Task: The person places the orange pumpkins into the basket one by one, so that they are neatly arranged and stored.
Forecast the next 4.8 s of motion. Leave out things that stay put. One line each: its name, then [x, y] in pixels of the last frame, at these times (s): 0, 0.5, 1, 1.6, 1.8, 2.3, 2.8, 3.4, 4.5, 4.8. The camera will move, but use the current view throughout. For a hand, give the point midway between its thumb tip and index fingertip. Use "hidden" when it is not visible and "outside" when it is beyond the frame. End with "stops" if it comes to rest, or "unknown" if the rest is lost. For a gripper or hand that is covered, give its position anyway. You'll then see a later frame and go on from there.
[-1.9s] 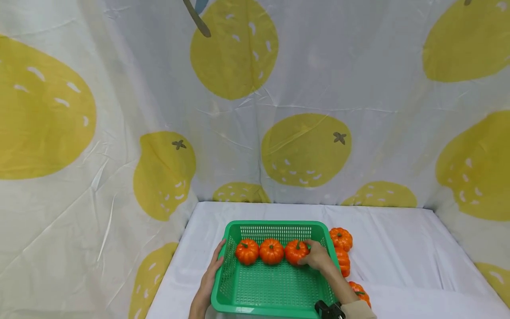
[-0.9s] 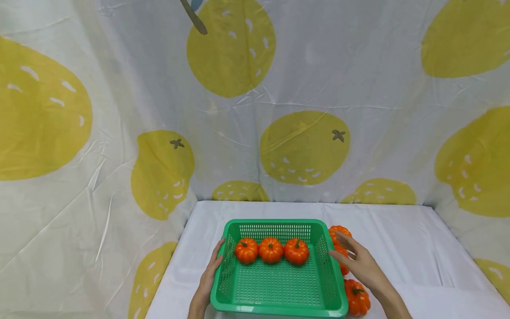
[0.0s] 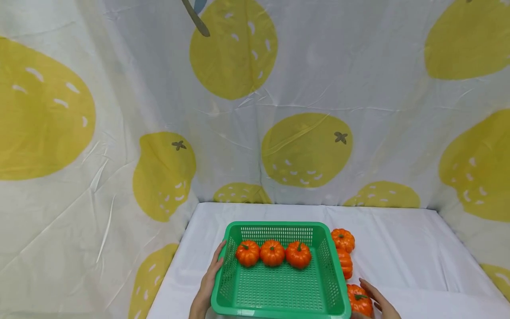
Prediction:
small orange pumpkin: [359, 301] [364, 299] [368, 297] [372, 293] [369, 291] [370, 266] [350, 237] [305, 229] [265, 265] [262, 273]
right hand: [359, 294] [368, 297] [376, 299] [380, 296] [377, 293] [380, 264] [359, 234] [315, 228] [270, 263] [268, 271]

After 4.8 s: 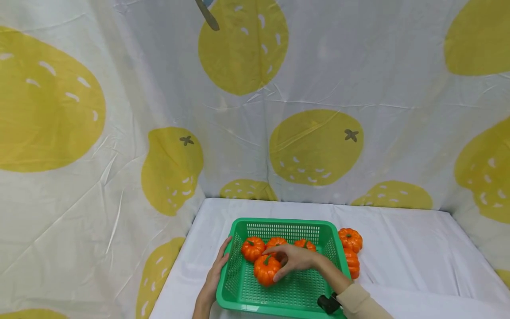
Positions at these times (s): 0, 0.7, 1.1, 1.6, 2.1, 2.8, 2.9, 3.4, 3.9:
small orange pumpkin: [268, 270] [270, 284] [268, 283] [266, 285] [255, 282] [249, 283] stops
right hand: [273, 268] [275, 281] [274, 282] [274, 282] [263, 280] [281, 262] [291, 256] [356, 226] [362, 236]

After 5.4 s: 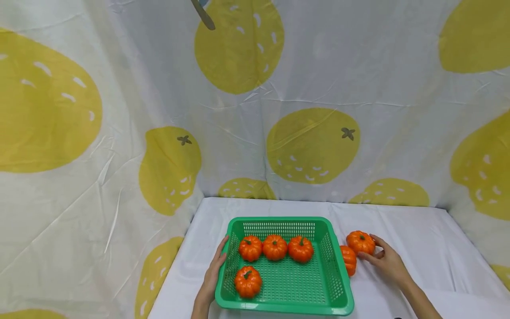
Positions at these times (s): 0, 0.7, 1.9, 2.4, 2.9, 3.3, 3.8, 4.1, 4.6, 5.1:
small orange pumpkin: [360, 244] [367, 255] [329, 240] [297, 255] [283, 264] [281, 272] [280, 277] [277, 278] stops
right hand: [372, 246] [378, 255] [339, 241] [305, 255] [292, 265] [290, 273] [288, 276] [283, 277] [286, 271] [354, 237]

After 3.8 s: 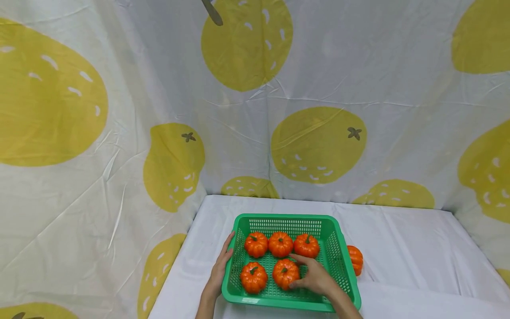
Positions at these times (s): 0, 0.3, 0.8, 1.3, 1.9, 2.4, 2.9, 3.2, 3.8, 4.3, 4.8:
small orange pumpkin: [355, 261] [355, 261] [355, 261] [355, 261] [355, 261] [356, 259] [365, 262] [364, 264] [368, 264] [371, 265] [377, 265]
right hand: [294, 273] [289, 274] [292, 268] [362, 237] [365, 252] [362, 257] [377, 260] [373, 260] [382, 261] [382, 259] [388, 261]

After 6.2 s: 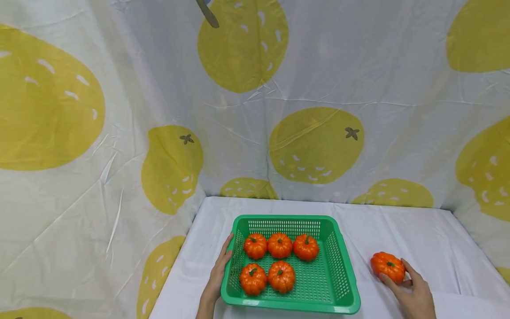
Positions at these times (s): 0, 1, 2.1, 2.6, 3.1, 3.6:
small orange pumpkin: [387, 268] [374, 255] [323, 248] [309, 262] [310, 275] [309, 276]
right hand: [400, 268] [388, 256] [333, 248] [315, 262] [317, 275] [318, 276]

